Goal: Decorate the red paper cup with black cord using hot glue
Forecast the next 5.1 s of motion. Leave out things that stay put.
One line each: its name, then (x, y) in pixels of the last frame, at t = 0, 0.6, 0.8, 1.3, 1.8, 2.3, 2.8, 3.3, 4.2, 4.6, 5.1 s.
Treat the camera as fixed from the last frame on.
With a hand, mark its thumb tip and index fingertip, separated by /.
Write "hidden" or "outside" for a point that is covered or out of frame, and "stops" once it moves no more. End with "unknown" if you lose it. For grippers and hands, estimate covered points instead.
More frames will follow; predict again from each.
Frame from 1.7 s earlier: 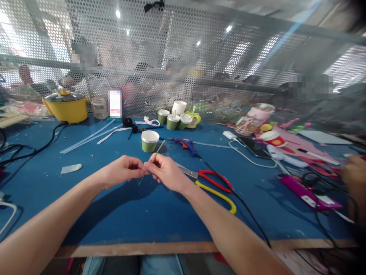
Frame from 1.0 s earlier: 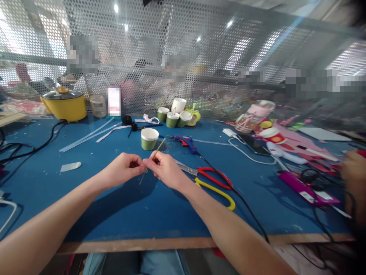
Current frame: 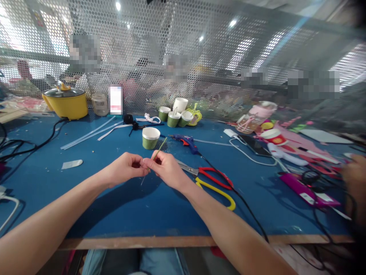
left hand: (150, 172)/(150, 172) (150, 170)/(145, 172) (150, 170)/(145, 173) (149, 168)/(147, 173) (147, 168)/(142, 172) (149, 170)/(144, 173) (151, 170)/(145, 172) (151, 169)/(145, 171) (144, 165)/(142, 168) (146, 167)/(142, 169) (150, 170)/(145, 171)

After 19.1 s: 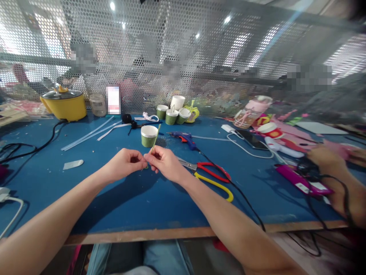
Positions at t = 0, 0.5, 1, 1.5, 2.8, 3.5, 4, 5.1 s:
right hand: (144, 155)/(149, 160) (143, 156)/(146, 158) (144, 154)/(149, 158) (144, 155)/(149, 161) (143, 156)/(147, 160) (143, 154)/(148, 161) (153, 144)/(156, 150) (143, 157)/(149, 161)

